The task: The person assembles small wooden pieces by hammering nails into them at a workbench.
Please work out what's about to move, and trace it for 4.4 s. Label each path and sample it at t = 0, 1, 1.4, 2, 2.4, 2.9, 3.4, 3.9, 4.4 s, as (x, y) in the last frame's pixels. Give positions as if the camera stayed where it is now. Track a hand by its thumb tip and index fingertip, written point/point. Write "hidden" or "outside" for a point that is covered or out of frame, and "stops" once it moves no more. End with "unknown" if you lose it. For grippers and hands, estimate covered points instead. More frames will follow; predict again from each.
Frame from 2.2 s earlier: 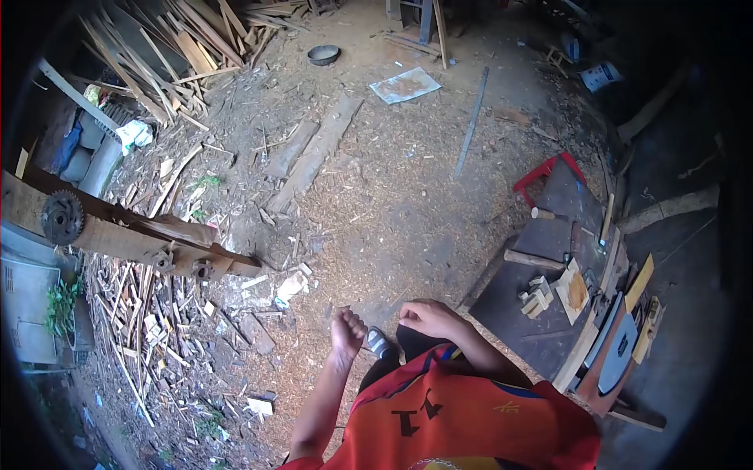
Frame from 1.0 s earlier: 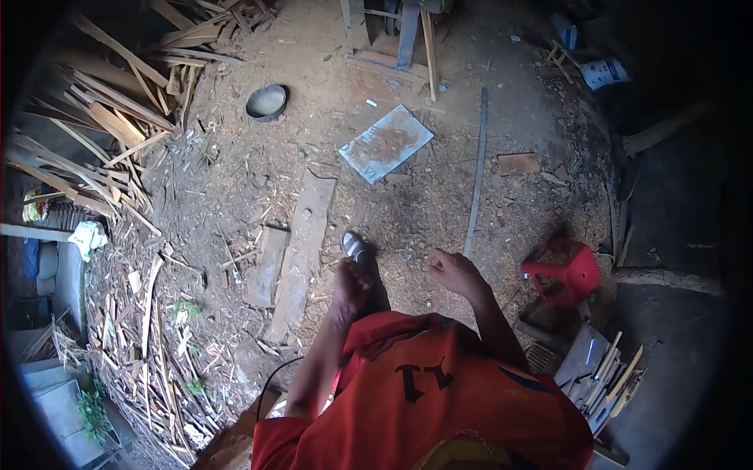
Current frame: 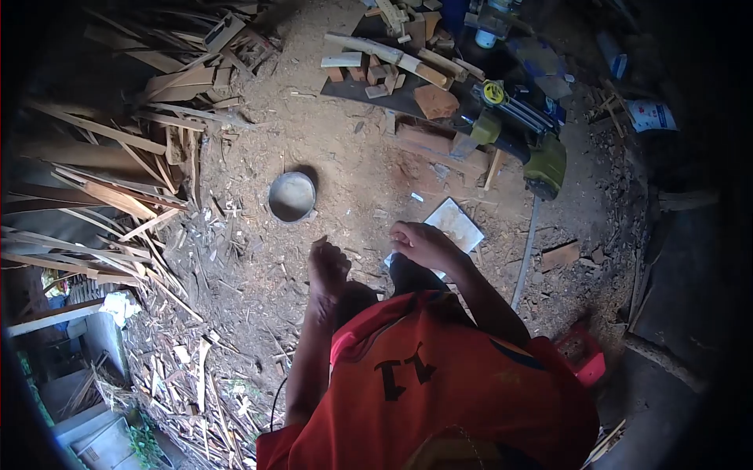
left hand: (322, 238)/(321, 259) outside/(302, 0) outside outside outside (392, 3)/(394, 5) (386, 1)/(393, 3) outside outside
right hand: (394, 245)/(396, 235) outside outside outside outside outside outside outside outside

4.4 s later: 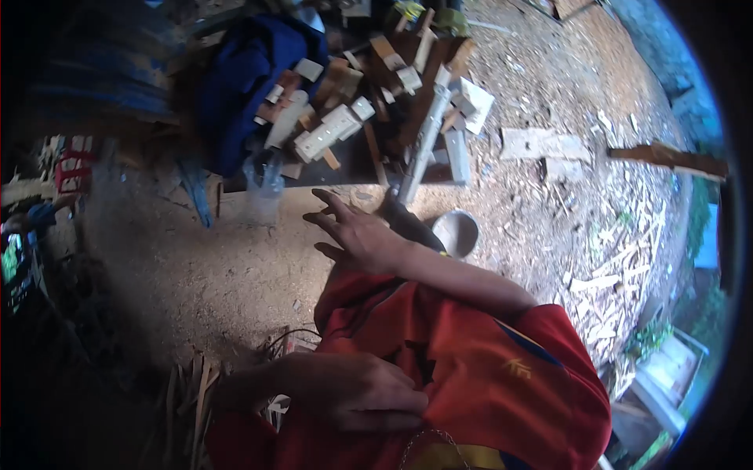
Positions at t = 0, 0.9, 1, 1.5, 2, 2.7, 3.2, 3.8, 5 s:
small nailed wooden assembly with pale slat: (454, 156) (454, 156) (454, 156) (456, 149) (482, 169) (622, 85) (614, 35) (610, 2) outside
left hand: (404, 436)/(398, 411) (584, 201)/(573, 198) (583, 153)/(572, 156) (486, 148)/(465, 145) (511, 167)/(494, 161) (632, 85)/(625, 81) (621, 31)/(615, 31) outside/(611, 1) outside
right hand: (324, 248)/(311, 216) (511, 134)/(503, 127) (526, 120)/(518, 112) (522, 88)/(513, 81) (564, 125)/(556, 120) (642, 88)/(631, 81) (626, 31)/(618, 32) (616, 1)/(617, 2) outside

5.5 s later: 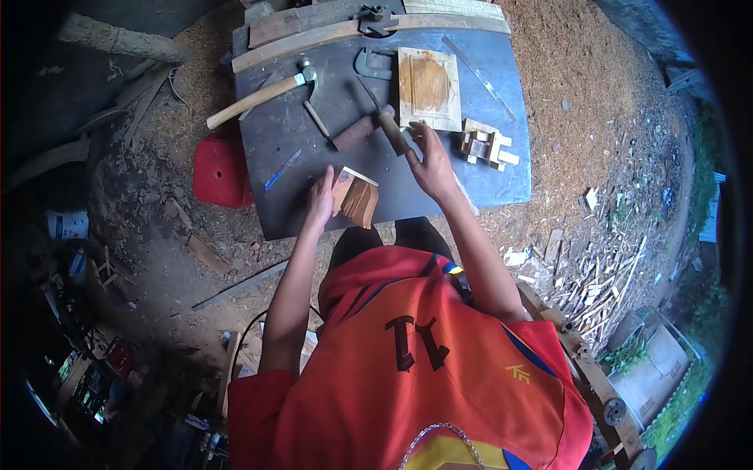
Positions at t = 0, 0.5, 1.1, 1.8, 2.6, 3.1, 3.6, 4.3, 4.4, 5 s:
small nailed wooden assembly with pale slat: (354, 196) (367, 188) (361, 184) (357, 187) (365, 181) (360, 174) (360, 168) (364, 162) (363, 162) (381, 171)
claw hammer with darker wooden handle: (452, 176) (435, 156) (400, 164) (368, 167) (371, 162) (377, 163) (389, 156) (403, 164) (404, 167) (419, 212)
wood-handled chisel: (387, 123) (377, 81) stops
curved brown wooden block: (362, 204) (371, 201) (365, 196) (362, 196) (369, 189) (364, 183) (364, 178) (364, 175) (363, 176) (375, 186)
left hand: (330, 166)/(339, 183) (350, 159)/(345, 165) (336, 150)/(338, 158) (332, 150)/(335, 156) (339, 143)/(339, 149) (329, 138)/(325, 138) (334, 133)/(331, 130) (341, 128)/(337, 121) (341, 128)/(338, 121) (374, 140)/(371, 139)
right hand: (407, 151)/(416, 126) (438, 183)/(452, 177) (405, 169)/(408, 167) (362, 177)/(366, 159) (373, 165)/(375, 161) (387, 171)/(385, 170) (406, 160)/(402, 154) (420, 172)/(415, 153) (423, 180)/(419, 158) (435, 247)/(439, 229)

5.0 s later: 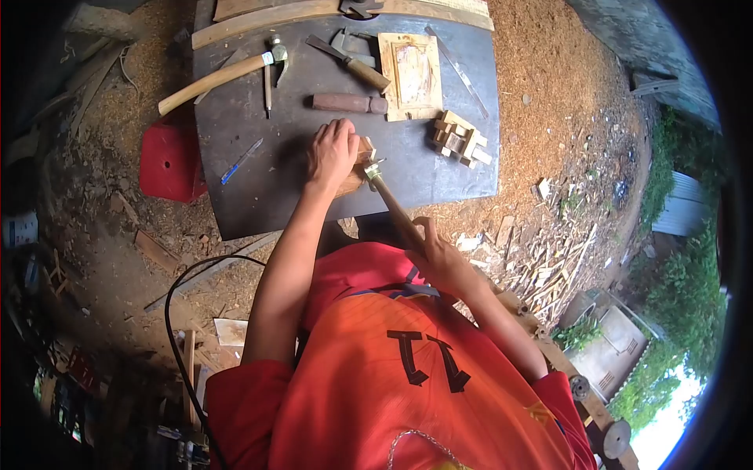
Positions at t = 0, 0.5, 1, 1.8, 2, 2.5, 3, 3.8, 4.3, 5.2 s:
small nailed wooden assembly with pale slat: (358, 167) (347, 168) (334, 167) (342, 161) stops
claw hammer with darker wooden handle: (398, 211) (396, 216) (412, 192) (380, 148) (368, 148) (384, 148) (398, 151) (400, 148) (405, 149) (412, 156)
curved brown wooden block: (351, 182) (336, 184) (329, 183) (345, 172) (346, 170) (343, 174) (340, 172) stops
left hand: (351, 132)/(348, 130) (355, 131)/(340, 141) (336, 117)/(330, 117) (303, 122)/(300, 119) (309, 118)/(305, 116) (318, 111)/(311, 111) (336, 107)/(327, 100) (334, 104)/(329, 98) (339, 100)/(335, 96) (353, 100)/(347, 104)
right hand: (417, 250)/(420, 230) (409, 252)/(419, 229) (429, 230)/(431, 216) (400, 179)/(395, 145) (402, 171)/(356, 137) (421, 169)/(400, 140) (430, 176)/(426, 151) (436, 170)/(425, 145) (442, 172)/(431, 145) (447, 180)/(437, 154)

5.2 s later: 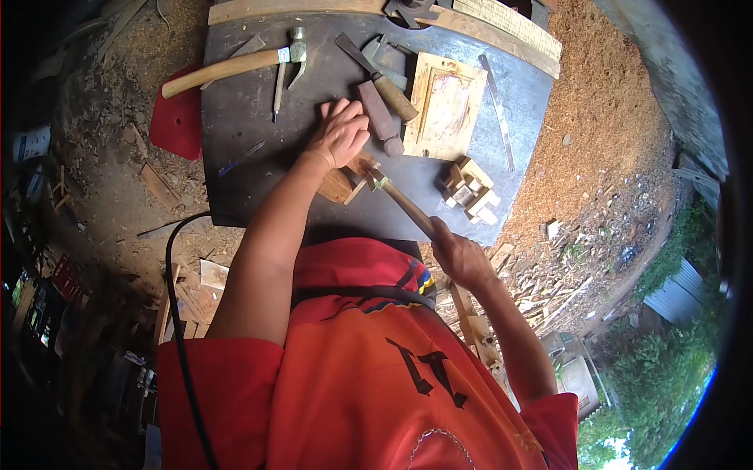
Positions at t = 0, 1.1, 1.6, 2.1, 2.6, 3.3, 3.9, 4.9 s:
small nailed wooden assembly with pale slat: (345, 181) (360, 182) (350, 172) (350, 172) (350, 172) (353, 178) (315, 174) (279, 208)
claw hammer with darker wooden handle: (409, 208) (431, 228) (416, 253) (407, 260) (432, 244) (408, 223) (382, 274) (382, 274)
curved brown wooden block: (335, 187) (348, 192) (335, 187) (335, 187) (335, 187) (349, 191) (325, 185) (314, 229)
left hand: (365, 130)/(358, 132) (391, 148)/(384, 139) (402, 215)/(388, 209) (320, 51)/(312, 44) (210, 373)/(212, 373) (339, 214)/(338, 194) (310, 256)/(301, 234) (278, 228)/(270, 232)
right hand: (436, 245)/(435, 216) (438, 266)/(447, 247) (428, 289)/(436, 276) (400, 288)/(419, 272) (425, 265)/(433, 243) (386, 246)/(405, 233) (305, 238)/(353, 204) (311, 268)/(330, 251)

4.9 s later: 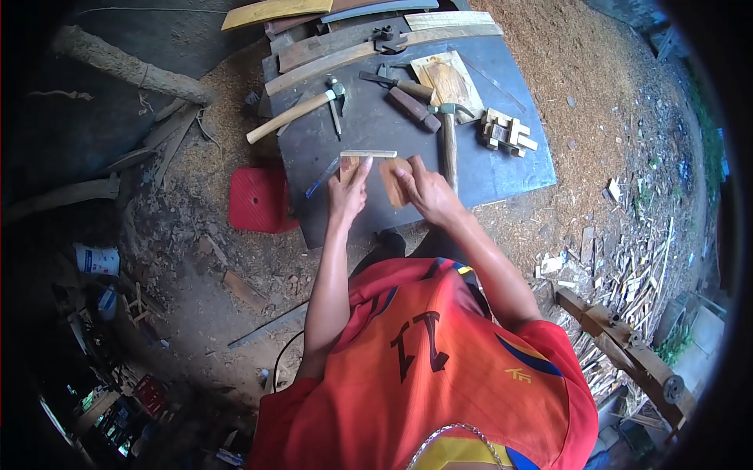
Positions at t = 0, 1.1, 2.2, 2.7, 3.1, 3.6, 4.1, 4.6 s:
small nailed wooden assembly with pale slat: (364, 166) (386, 163) (381, 177) (374, 181) (367, 193) (358, 178) stops
curved brown wooden block: (397, 181) (410, 161) (411, 162) (411, 162) (411, 162) (411, 162) (400, 173) (387, 197)
left hand: (366, 161)/(360, 177) (392, 180)/(384, 169) (386, 195)/(379, 186) (374, 182)/(372, 186) (369, 192)/(365, 196) (375, 175)/(361, 168) (377, 152)/(402, 177) (377, 166)/(394, 194)
right hand: (400, 173)/(413, 171) (403, 163)/(406, 139) (441, 155)/(444, 144) (440, 181)/(460, 172) (446, 170)/(465, 157) (422, 173)/(420, 178) (403, 185)/(423, 180) (414, 201)/(425, 186)

